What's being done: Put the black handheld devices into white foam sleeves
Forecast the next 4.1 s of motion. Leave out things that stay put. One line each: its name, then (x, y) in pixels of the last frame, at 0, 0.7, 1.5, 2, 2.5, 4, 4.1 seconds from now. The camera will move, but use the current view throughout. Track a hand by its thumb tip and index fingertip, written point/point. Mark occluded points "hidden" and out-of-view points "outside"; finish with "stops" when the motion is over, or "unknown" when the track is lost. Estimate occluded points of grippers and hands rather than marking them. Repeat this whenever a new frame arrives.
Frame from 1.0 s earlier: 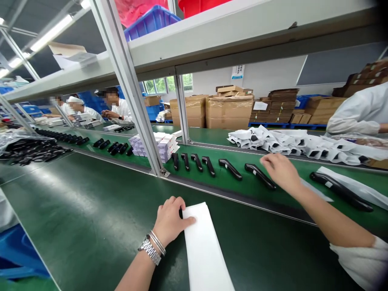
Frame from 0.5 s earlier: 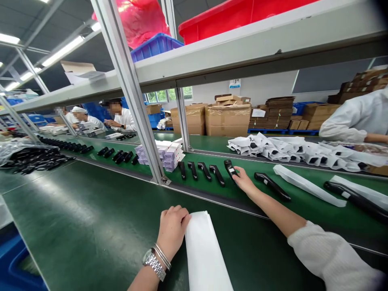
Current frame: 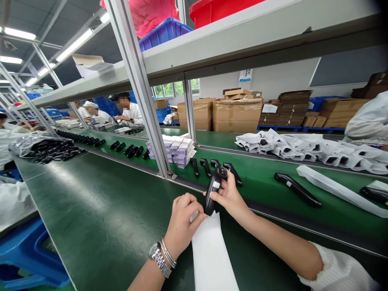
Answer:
black handheld device: (213, 191) (216, 191) outside hidden hidden hidden hidden
black handheld device: (216, 166) (216, 166) (216, 166) (251, 166) (215, 192) hidden hidden
black handheld device: (206, 167) (206, 167) (206, 167) (206, 167) (206, 167) (238, 176) (239, 176)
white foam sleeve: (212, 255) (214, 259) (295, 189) outside stops
left hand: (203, 213)/(202, 217) (205, 216)/(205, 220) (195, 217)/(190, 215) (196, 208)/(198, 213) (207, 219)/(207, 222) (201, 219)/(199, 221) (202, 220)/(200, 222)
right hand: (210, 192)/(220, 171) (214, 189)/(223, 168) (262, 167)/(262, 170) (249, 170)/(255, 159) (213, 195)/(220, 173) unknown

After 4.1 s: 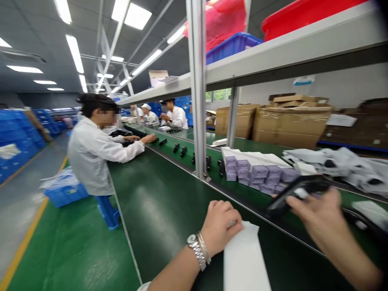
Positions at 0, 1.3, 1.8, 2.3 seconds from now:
white foam sleeve: (244, 259) outside stops
right hand: (284, 199)/(307, 178) outside (292, 189)/(279, 187) (283, 201)/(274, 201)

